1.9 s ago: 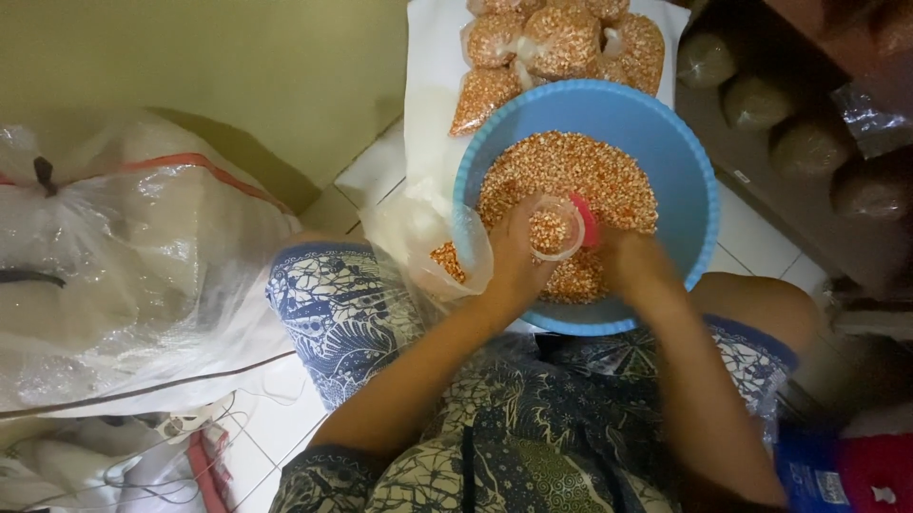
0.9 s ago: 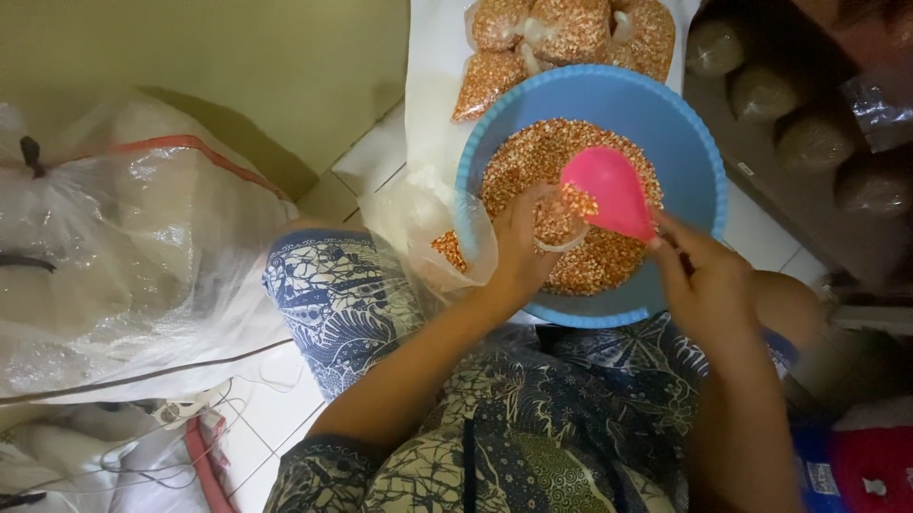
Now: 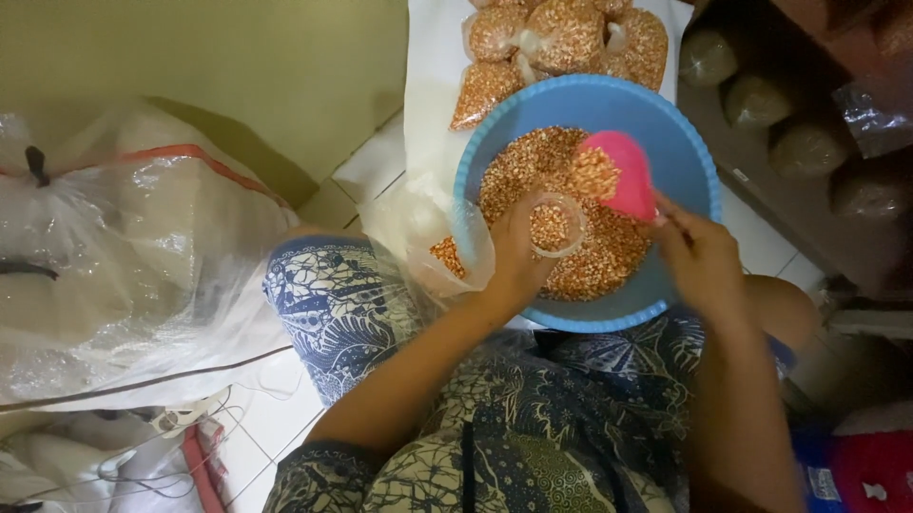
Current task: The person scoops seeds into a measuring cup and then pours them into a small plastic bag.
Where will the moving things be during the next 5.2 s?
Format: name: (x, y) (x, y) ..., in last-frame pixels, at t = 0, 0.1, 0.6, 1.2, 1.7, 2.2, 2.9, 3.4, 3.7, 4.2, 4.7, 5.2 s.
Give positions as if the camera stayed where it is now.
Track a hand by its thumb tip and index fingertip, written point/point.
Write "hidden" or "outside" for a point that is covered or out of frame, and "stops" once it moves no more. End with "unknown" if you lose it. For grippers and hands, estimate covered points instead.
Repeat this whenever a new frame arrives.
pink plastic scoop: (619, 175) (623, 179) (602, 199) (585, 186) (635, 185) (611, 198) (612, 186) (617, 203) (611, 200) (575, 261) (640, 206) (614, 198)
left hand: (572, 239)/(543, 191) (569, 245)/(547, 197) (574, 246)/(547, 198) (570, 242)/(539, 193) (559, 250)/(542, 195) (562, 249)/(545, 198) (570, 244)/(544, 196) (577, 245)/(547, 199) (565, 247)/(545, 199) (568, 245)/(541, 189) (555, 254)/(539, 197) (554, 246)/(539, 194)
right hand: (661, 221)/(651, 198) (667, 229)/(660, 199) (647, 248)/(647, 210) (603, 220)/(597, 213) (676, 238)/(672, 207) (653, 251)/(653, 218) (639, 226)/(633, 208) (664, 259)/(661, 223) (659, 257)/(654, 222) (583, 268)/(574, 264) (694, 247)/(689, 225) (665, 244)/(661, 214)

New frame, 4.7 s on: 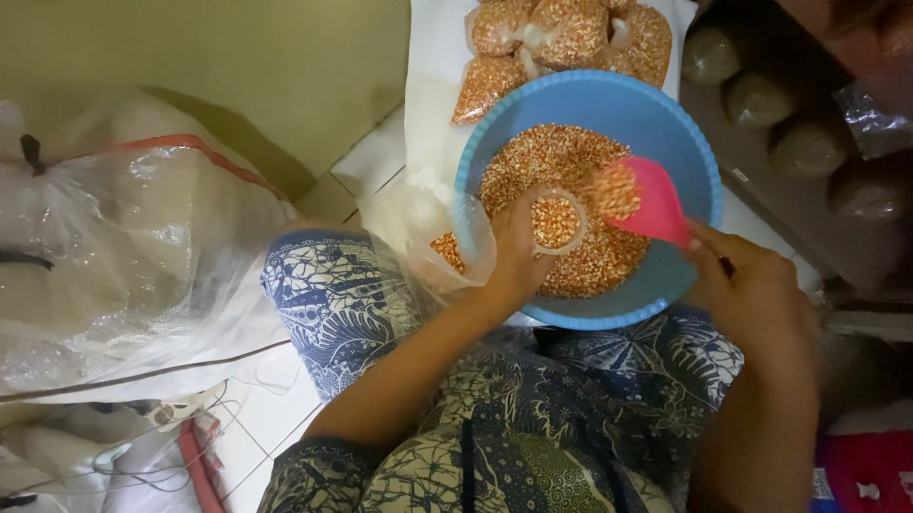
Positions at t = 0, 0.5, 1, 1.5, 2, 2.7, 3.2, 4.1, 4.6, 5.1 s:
pink plastic scoop: (643, 201) (617, 193) (579, 197) (628, 199) (602, 206) (608, 217) (582, 198) (629, 186) (595, 212) (636, 191)
left hand: (557, 249)/(542, 191) (556, 241)/(542, 188) (563, 244)/(541, 186) (562, 241)/(545, 189) (575, 240)/(547, 193) (569, 242)/(529, 181) (585, 234)/(525, 160) (588, 241)/(528, 164) (590, 236)/(531, 156) (579, 242)/(541, 175)
right hand: (697, 242)/(692, 221) (669, 239)/(665, 209) (606, 241)/(590, 230) (673, 247)/(669, 223) (659, 256)/(650, 222) (650, 281)/(644, 244) (605, 260)/(609, 226) (639, 245)/(652, 217) (630, 259)/(624, 242) (675, 242)/(675, 213)

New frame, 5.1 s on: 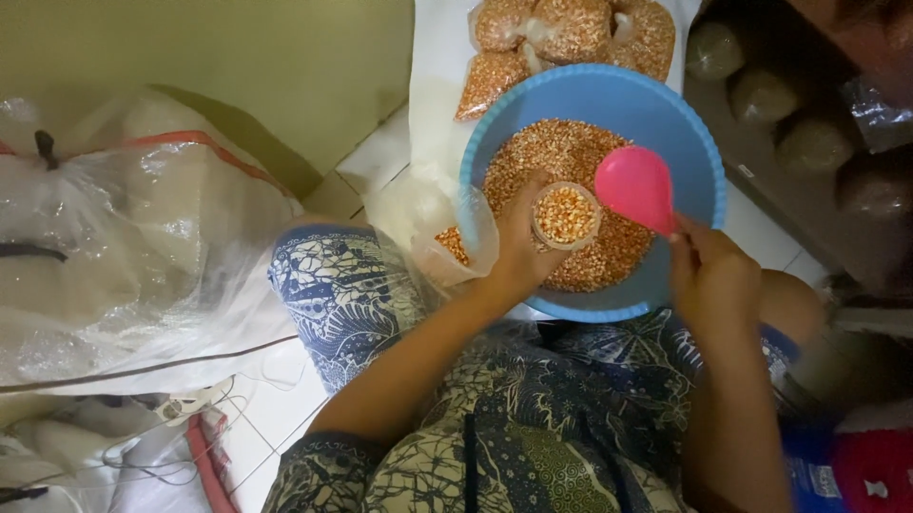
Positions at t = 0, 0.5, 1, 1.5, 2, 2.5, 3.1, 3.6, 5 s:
pink plastic scoop: (636, 188) (539, 175) stops
clear plastic measuring cup: (565, 217) (613, 256) (484, 198) (482, 209) (486, 209) stops
left hand: (580, 240)/(542, 174) (618, 323)/(590, 207) (442, 217)/(431, 181) (425, 242)/(442, 179) stops
right hand: (677, 239)/(677, 211) (605, 313)/(623, 218) (476, 255)/(489, 147) (482, 262)/(492, 161) (485, 261)/(509, 162) (491, 260)/(516, 179) (493, 259)/(519, 180) (493, 260)/(517, 176) (488, 260)/(503, 182)

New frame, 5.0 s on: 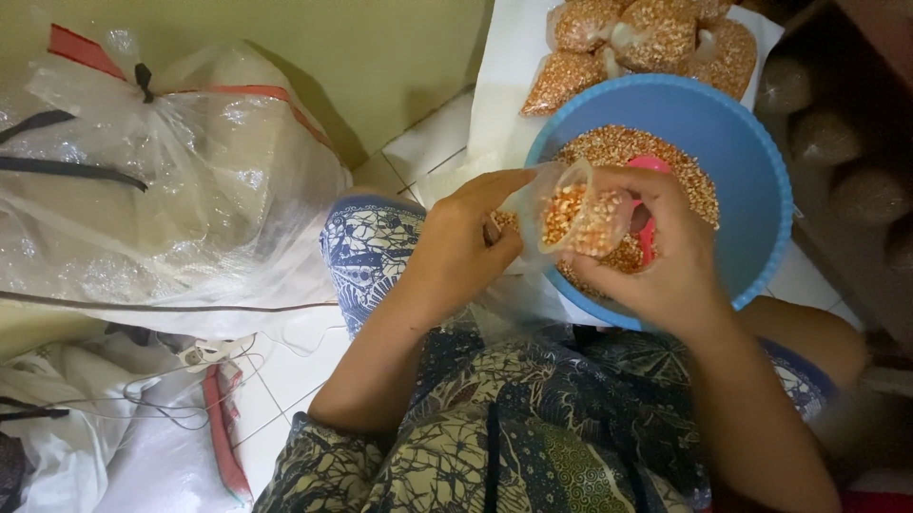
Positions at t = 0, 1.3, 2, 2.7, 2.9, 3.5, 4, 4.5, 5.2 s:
clear plastic measuring cup: (583, 211) (585, 212) (583, 215) (580, 214) (580, 214) (560, 214) (613, 225) (631, 258) (631, 258)
small clear plastic bag of seeds: (515, 228) (517, 228) (516, 229) (516, 230) (516, 229) (507, 229) (496, 224) (519, 259) (607, 249)
left hand: (508, 230)/(538, 175) (506, 235)/(537, 176) (510, 232)/(536, 178) (508, 236)/(536, 178) (509, 234)/(537, 177) (500, 228)/(540, 175) (473, 226)/(490, 174) (516, 228)/(526, 149) (628, 270)/(655, 253)
right hand: (569, 260)/(603, 184) (573, 256)/(601, 181) (569, 258)/(597, 182) (567, 264)/(601, 177) (565, 263)/(607, 169) (552, 254)/(583, 175) (592, 250)/(664, 166) (496, 264)/(488, 220) (622, 134)/(574, 163)

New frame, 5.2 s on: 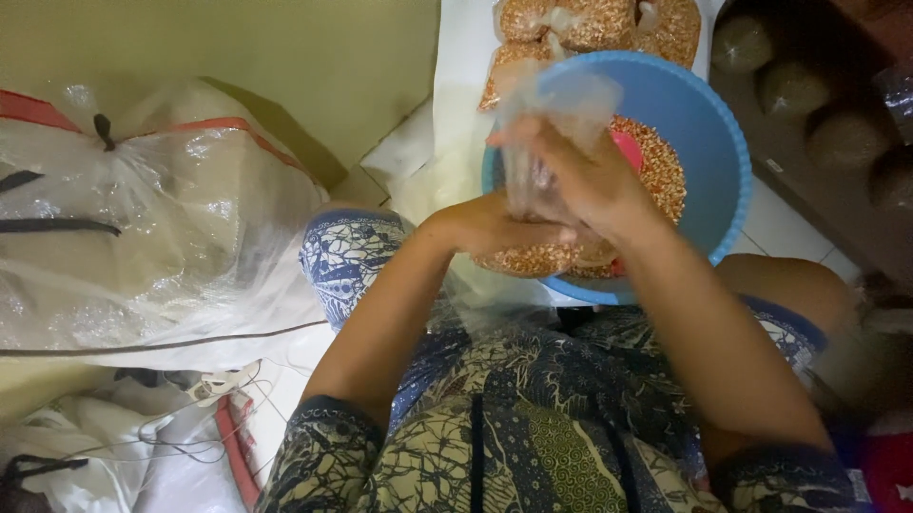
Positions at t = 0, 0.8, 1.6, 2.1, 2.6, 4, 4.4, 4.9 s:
small clear plastic bag of seeds: (546, 228) (539, 248) (549, 230) (575, 388) (565, 227) (536, 273) stops
left hand: (573, 246)/(598, 226) (553, 295)/(572, 222) (560, 285)/(579, 308) (565, 376)/(561, 366) (550, 254)/(545, 282) (553, 335)/(557, 341) (548, 327)/(501, 348) (548, 324)/(517, 349)
right hand: (529, 116)/(500, 150) (594, 277)/(561, 235) (577, 302)/(543, 296) (594, 271)/(589, 286) (575, 251)/(567, 267) (550, 325)/(544, 340) (534, 327)/(540, 340) (538, 327)/(548, 342)

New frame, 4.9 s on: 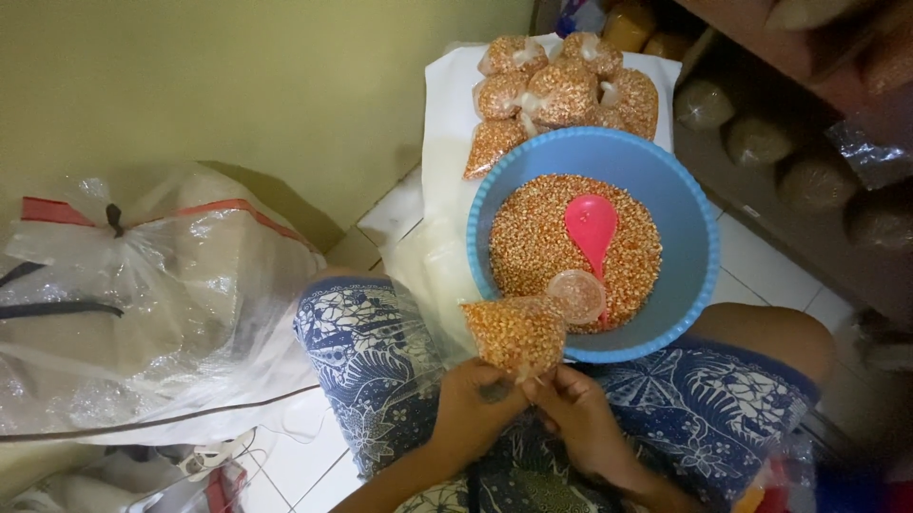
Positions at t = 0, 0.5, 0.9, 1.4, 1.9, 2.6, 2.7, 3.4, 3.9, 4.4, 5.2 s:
pink plastic scoop: (591, 229) (591, 229) (591, 229) (591, 229) (591, 229) (591, 229) (591, 229) (586, 236) (585, 204) (625, 211) (601, 222)
clear plastic measuring cup: (575, 296) (575, 296) (575, 296) (575, 296) (575, 296) (575, 296) (575, 296) (590, 303) (565, 264) (565, 250) (565, 249)
small clear plastic bag of seeds: (516, 335) (516, 324) (515, 324) (520, 319) (581, 268) (610, 66) (612, 72) (624, 78) stops
left hand: (535, 381)/(507, 407) (527, 383)/(521, 378) (525, 378)/(529, 376) (522, 374)/(526, 378) (493, 352)/(505, 343) (460, 331)/(471, 320) (462, 333)/(474, 319) (590, 317)/(580, 273) (575, 301)/(562, 228) (583, 285)/(554, 222) (583, 269)/(555, 217)
right hand: (529, 383)/(539, 397) (522, 398)/(527, 357) (519, 389)/(528, 372) (514, 419)/(528, 345) (612, 258)/(600, 271) (607, 76)/(611, 63) (630, 93)/(629, 58) (591, 276)/(611, 285) (617, 231)/(615, 234) (662, 245)/(661, 235) (635, 265)/(638, 242)

